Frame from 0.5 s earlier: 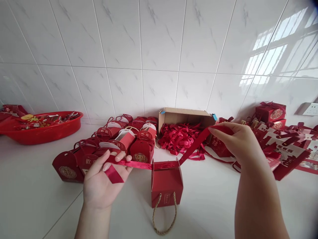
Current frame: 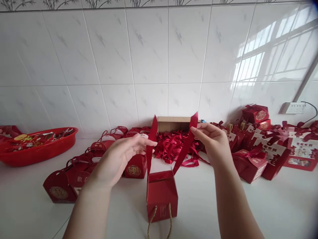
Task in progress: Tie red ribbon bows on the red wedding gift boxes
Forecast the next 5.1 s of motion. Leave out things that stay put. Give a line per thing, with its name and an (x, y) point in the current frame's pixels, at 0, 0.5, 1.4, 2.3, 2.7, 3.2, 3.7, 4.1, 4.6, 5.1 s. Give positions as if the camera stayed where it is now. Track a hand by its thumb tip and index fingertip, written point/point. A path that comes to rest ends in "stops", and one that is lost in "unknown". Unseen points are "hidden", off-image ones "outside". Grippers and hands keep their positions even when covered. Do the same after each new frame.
red satin ribbon: (161, 176) (163, 172) (160, 170) (161, 170) (163, 170) (163, 170) (162, 171) (163, 172) (163, 145) (166, 145)
left hand: (138, 136)/(148, 141) (161, 144)/(158, 134) (147, 127)/(146, 127) (153, 130)/(153, 128) (153, 130)/(152, 125) (152, 128)/(150, 125) (153, 129)/(144, 125) (158, 133)/(154, 130) (168, 141)/(159, 133) (163, 146)/(166, 137)
right hand: (192, 129)/(194, 129) (190, 128)/(190, 131) (189, 128)/(192, 130) (191, 125)/(192, 128) (190, 125)/(190, 129) (187, 128)/(187, 130) (188, 128)/(188, 129) (185, 128)/(185, 131) (168, 143)/(165, 144) (173, 146)/(168, 151)

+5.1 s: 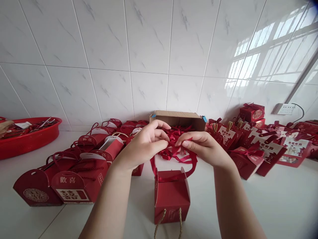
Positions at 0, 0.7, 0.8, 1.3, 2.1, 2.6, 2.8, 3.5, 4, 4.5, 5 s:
red gift box with gold rope handle: (172, 197) (172, 197) (172, 197) (172, 197) (172, 197) (172, 205) (171, 205) (170, 200) (170, 200) (166, 191) (165, 218)
red satin ribbon: (172, 141) (172, 148) (174, 149) (172, 173) (170, 179) (170, 181) (170, 181) (170, 183) (168, 182) (165, 171) (165, 188)
left hand: (169, 143)/(172, 132) (175, 137)/(173, 140) (168, 141)/(170, 142) (131, 176)/(125, 184) (120, 209)/(113, 205) (162, 185)/(158, 173) (166, 188)/(161, 178) (162, 184)/(152, 190) (146, 179)/(142, 177) (140, 184)/(142, 179) (147, 189)/(149, 183)
right hand: (182, 143)/(175, 148) (180, 143)/(172, 144) (187, 139)/(180, 139) (218, 175)/(224, 186) (220, 190)/(219, 192) (172, 204)/(169, 171) (171, 197)/(167, 173) (184, 185)/(194, 195) (198, 182)/(197, 179) (193, 192)/(188, 190) (195, 205)/(182, 204)

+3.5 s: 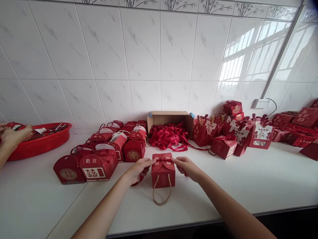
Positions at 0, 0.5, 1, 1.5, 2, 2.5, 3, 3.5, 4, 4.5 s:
red gift box with gold rope handle: (163, 171) (163, 171) (161, 166) (159, 177) (159, 179) (159, 179) (159, 179) (159, 179) (161, 179) (162, 179)
red satin ribbon: (163, 160) (162, 160) (160, 154) (160, 164) (159, 164) (158, 167) (157, 155) (162, 163) (167, 162) (168, 165)
left hand: (157, 159)/(151, 165) (146, 158)/(143, 159) (142, 161)/(143, 162) (146, 162)/(148, 161) (134, 153)/(134, 149) (138, 130)/(135, 134) (156, 121)/(155, 125) (161, 160)/(158, 146) (169, 169)/(168, 162) (169, 171)/(169, 164)
right hand: (172, 159)/(179, 166) (181, 156)/(182, 156) (180, 166)/(177, 166) (179, 170)/(172, 174) (189, 149)/(189, 151) (178, 133)/(181, 140) (157, 125)/(156, 128) (178, 130)/(178, 133) (186, 138)/(189, 141) (196, 148)/(197, 150)

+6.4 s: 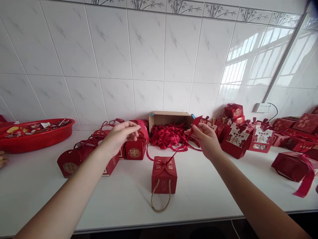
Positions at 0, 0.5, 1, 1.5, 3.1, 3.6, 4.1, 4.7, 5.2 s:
red satin ribbon: (165, 164) (166, 165) (166, 164) (165, 167) (165, 165) (165, 164) (166, 165) (167, 166) (171, 155)
left hand: (141, 127)/(138, 130) (149, 165)/(144, 171) (133, 186)/(129, 192) (137, 131)/(139, 136) (153, 156)/(148, 162) (162, 162)/(152, 169) (164, 164)/(156, 168) (160, 164)/(153, 167) (172, 158)/(171, 160)
right hand: (193, 126)/(194, 127) (189, 123)/(188, 128) (194, 124)/(194, 128) (186, 120)/(187, 124) (179, 158)/(181, 160) (172, 160)/(180, 172) (174, 163)/(179, 169) (182, 162)/(189, 172) (177, 157)/(173, 156)

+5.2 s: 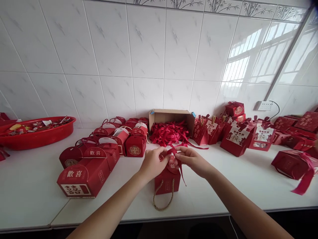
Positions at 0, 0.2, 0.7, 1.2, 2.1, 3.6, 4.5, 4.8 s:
red satin ribbon: (170, 153) (171, 154) (168, 159) (168, 160) (164, 158) (165, 155) (166, 156) (164, 158)
left hand: (171, 155)/(170, 157) (167, 150)/(166, 157) (160, 159)/(159, 153) unknown
right hand: (176, 155)/(172, 153) (174, 155)/(174, 156) (167, 159)/(167, 162) (168, 160)/(167, 164) (165, 159)/(168, 168) (169, 158)/(169, 161) (169, 160)/(168, 156) (169, 160)/(166, 159)

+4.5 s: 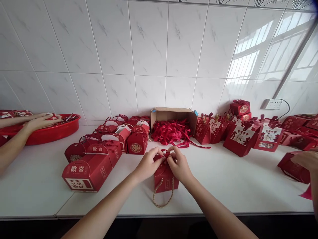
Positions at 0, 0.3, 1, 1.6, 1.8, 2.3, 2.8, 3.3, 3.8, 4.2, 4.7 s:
red gift box with gold rope handle: (166, 175) (165, 175) (165, 175) (162, 176) (160, 179) (161, 184) stops
red satin ribbon: (165, 155) (164, 156) (165, 158) (164, 158) (163, 158) (165, 166) stops
left hand: (164, 157)/(164, 158) (162, 160)/(162, 160) (163, 161)/(163, 160) (162, 157)/(163, 151) (160, 157)/(160, 155) (161, 164)/(162, 165) (161, 165)/(163, 166) (159, 165)/(162, 167) (157, 165)/(161, 167) (155, 165)/(160, 167) (162, 166)/(159, 169)
right hand: (169, 158)/(168, 155) (169, 158)/(166, 157) (167, 160)/(164, 162) (165, 160)/(163, 164) (164, 160)/(160, 162) (172, 167)/(171, 166) (175, 173)/(177, 168) (167, 163)/(167, 160) (171, 168)/(158, 172) stops

